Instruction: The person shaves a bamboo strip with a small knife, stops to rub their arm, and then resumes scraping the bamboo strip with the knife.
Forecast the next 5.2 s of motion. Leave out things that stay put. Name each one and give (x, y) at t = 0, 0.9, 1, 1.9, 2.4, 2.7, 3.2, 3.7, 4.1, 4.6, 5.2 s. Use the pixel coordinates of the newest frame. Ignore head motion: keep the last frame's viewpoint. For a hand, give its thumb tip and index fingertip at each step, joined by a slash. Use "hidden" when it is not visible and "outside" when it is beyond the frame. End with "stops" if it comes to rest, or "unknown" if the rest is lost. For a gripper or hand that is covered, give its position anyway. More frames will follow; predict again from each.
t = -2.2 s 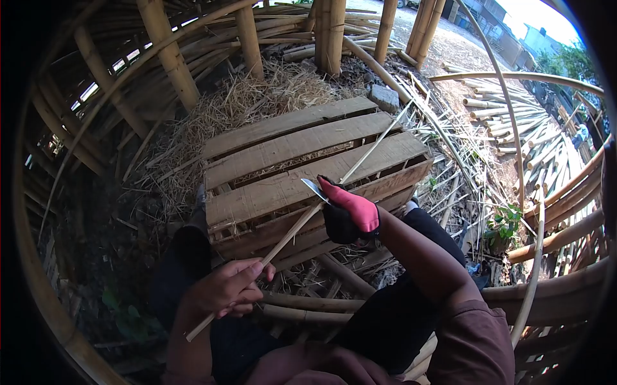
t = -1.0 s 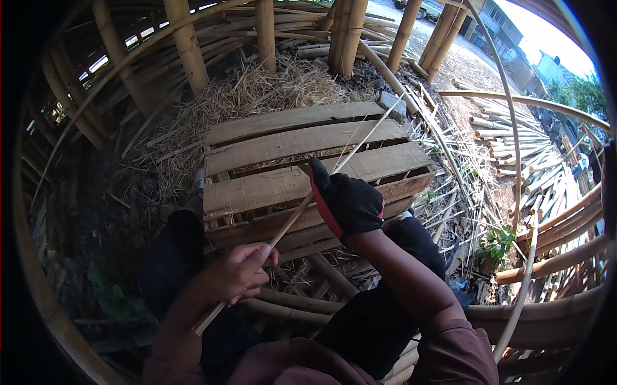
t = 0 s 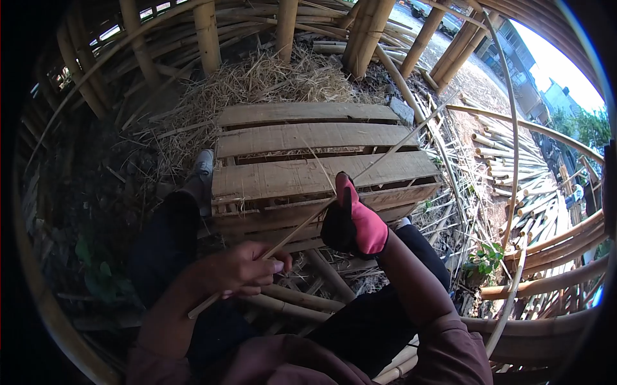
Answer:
long thin bamboo strip: (320, 210) (325, 157) (323, 154) (312, 157) stops
small pink-handled knife: hidden (375, 154) (377, 154) (388, 165) stops
left hand: (283, 264)/(284, 269) (281, 211)/(275, 190) (280, 207)/(271, 185) (303, 108)/(291, 94) (305, 112)/(290, 95) (303, 112)/(287, 97) (280, 104)/(264, 103) (273, 100)/(258, 106) (250, 84)/(250, 95) (231, 87)/(234, 98) (230, 96)/(232, 102)
right hand: (350, 177)/(354, 224) (367, 144)/(381, 152) (372, 142)/(384, 154) (314, 178)/(342, 131) (289, 223)/(314, 146) (286, 245)/(302, 186) (257, 246)/(273, 217) (287, 331)/(314, 261) (285, 300)/(288, 251) (278, 307)/(267, 280) (266, 279)/(256, 225)

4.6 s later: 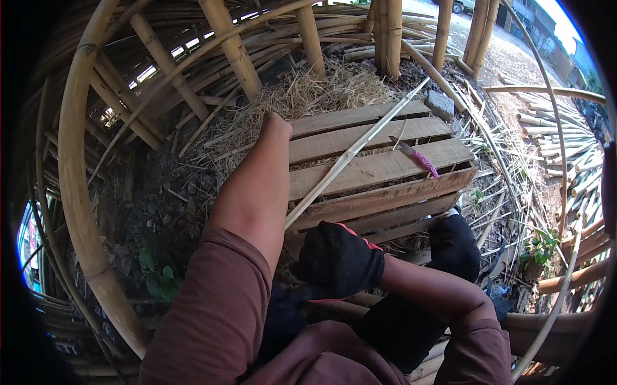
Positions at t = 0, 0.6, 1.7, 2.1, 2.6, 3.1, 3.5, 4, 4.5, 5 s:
left hand: (270, 109)/(276, 117) (270, 117)/(273, 122) (445, 221)/(465, 197) (431, 250)/(456, 222) (366, 274)/(373, 260) (359, 252)/(376, 227) (333, 249)/(348, 218) (312, 243)/(322, 198) (302, 218)/(297, 188) (304, 242)/(307, 227)
right hand: (311, 289)/(304, 265) (298, 261)/(288, 214) (366, 75)/(382, 77) (402, 69)/(398, 81) (420, 67)/(416, 78) (490, 148)/(504, 143) (485, 231)/(498, 238) (496, 193)/(509, 200) (447, 114)/(444, 124) (419, 150)/(424, 152)

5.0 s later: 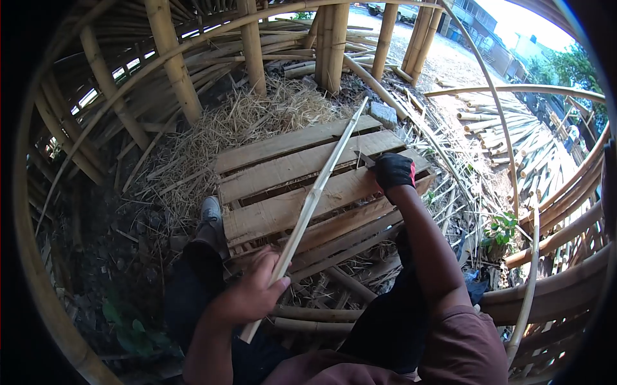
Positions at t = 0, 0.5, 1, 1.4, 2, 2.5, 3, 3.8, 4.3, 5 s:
long thin bamboo strip: (313, 197) (307, 201) (301, 221) (290, 217) (283, 226) (283, 244) (323, 191) (303, 211) (293, 241) (304, 232)
small pink-handled knife: (373, 165) (391, 136) (336, 156) (317, 165) (332, 136) (311, 163) (376, 147) (324, 190) (302, 219) (321, 181)
left hand: (286, 279)/(284, 263) (274, 273)/(283, 245) (259, 307)/(271, 261) (223, 266)/(250, 256) (217, 265)/(262, 265) (253, 251)/(293, 264) (262, 246)/(290, 242) (276, 235)/(287, 248) (274, 239)/(297, 259) (284, 241)/(308, 248)
right hand: (378, 165)/(382, 166) (394, 139)/(397, 145) (342, 161)/(339, 154) (319, 165)/(317, 162) (334, 140)/(331, 139) (310, 162)/(307, 162) (358, 146)/(357, 152) (327, 210)/(323, 203) (306, 218)/(301, 205) (334, 199)/(321, 180)

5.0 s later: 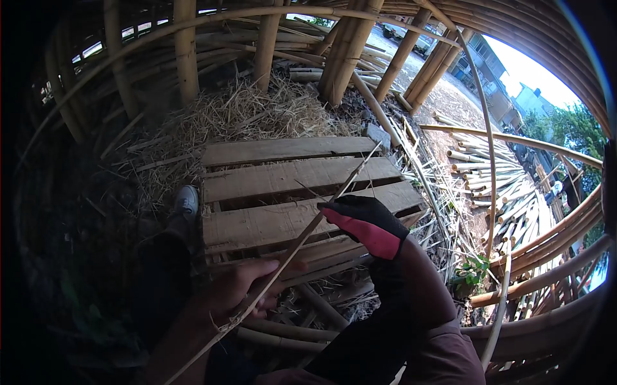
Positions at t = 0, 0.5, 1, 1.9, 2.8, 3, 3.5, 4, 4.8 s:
long thin bamboo strip: (292, 252) (299, 255) (311, 255) (314, 250) (319, 248) (314, 251) (310, 257) (312, 250) (311, 259)
small pink-handled knife: (330, 207) (325, 222) (355, 198) (334, 212) (353, 200) (328, 214) (324, 217) (332, 197) (352, 197)
left hand: (275, 263)/(298, 273) (282, 260)/(288, 282) (283, 273)/(291, 295) (293, 262)/(298, 284) (301, 258)/(306, 280) (298, 261)/(304, 280) (295, 256)/(314, 278) (283, 258)/(307, 277) (290, 266)/(314, 278)
right hand: (333, 225)/(321, 200) (334, 220)/(336, 220) (359, 188)/(363, 193) (345, 200)/(353, 208) (360, 191)/(365, 193) (343, 208)/(347, 195) (330, 199)/(329, 203) (338, 178)/(340, 184) (361, 180)/(364, 201)

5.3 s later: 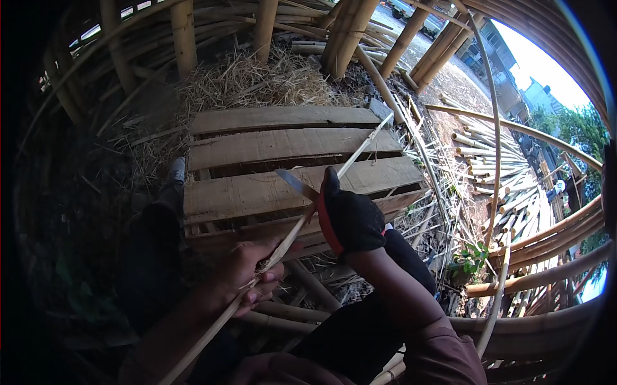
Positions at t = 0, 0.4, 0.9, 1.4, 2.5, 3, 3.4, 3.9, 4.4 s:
long thin bamboo strip: (294, 233) (296, 237) (289, 241) (289, 241) (295, 245) (296, 235) (293, 238) (292, 240) (297, 239)
small pink-handled knife: (312, 194) (321, 189) (309, 199) (343, 170) (330, 188) (336, 176) (324, 187) (308, 203) (305, 210)
left hand: (272, 235)/(300, 248) (272, 235)/(299, 249) (270, 233)/(298, 248) (273, 232)/(301, 247) (277, 240)/(302, 253) (273, 244)/(296, 267) (273, 251)/(298, 262) (274, 256)/(297, 258) (280, 254)/(299, 262)
right hand: (325, 190)/(332, 169) (338, 181)/(347, 169) (322, 200)/(333, 168) (349, 170)/(356, 161) (337, 183)/(344, 173) (348, 163)/(350, 181) (335, 191)/(348, 167) (323, 205)/(331, 181) (321, 218)/(332, 187)

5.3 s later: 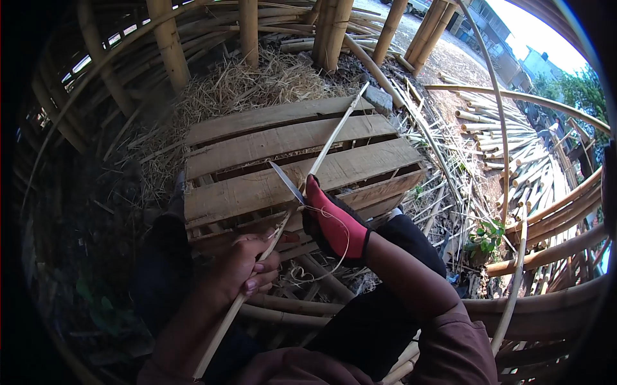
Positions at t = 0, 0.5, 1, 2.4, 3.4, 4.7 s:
long thin bamboo strip: (286, 218) (286, 211) (290, 196) (307, 181) (281, 200) (281, 215)
small pink-handled knife: (301, 199) (283, 203) (301, 198) (290, 191) (307, 167) (320, 206)
left hand: (271, 232)/(278, 248) (269, 228)/(283, 240) (252, 224)/(274, 242) (280, 234)/(290, 238) (263, 230)/(283, 237) (282, 196)/(282, 195)
right hand: (315, 176)/(296, 209) (295, 219)/(282, 215) (294, 213)/(293, 211) (300, 207)/(276, 185) (306, 196)/(282, 165) (327, 211)/(327, 205)

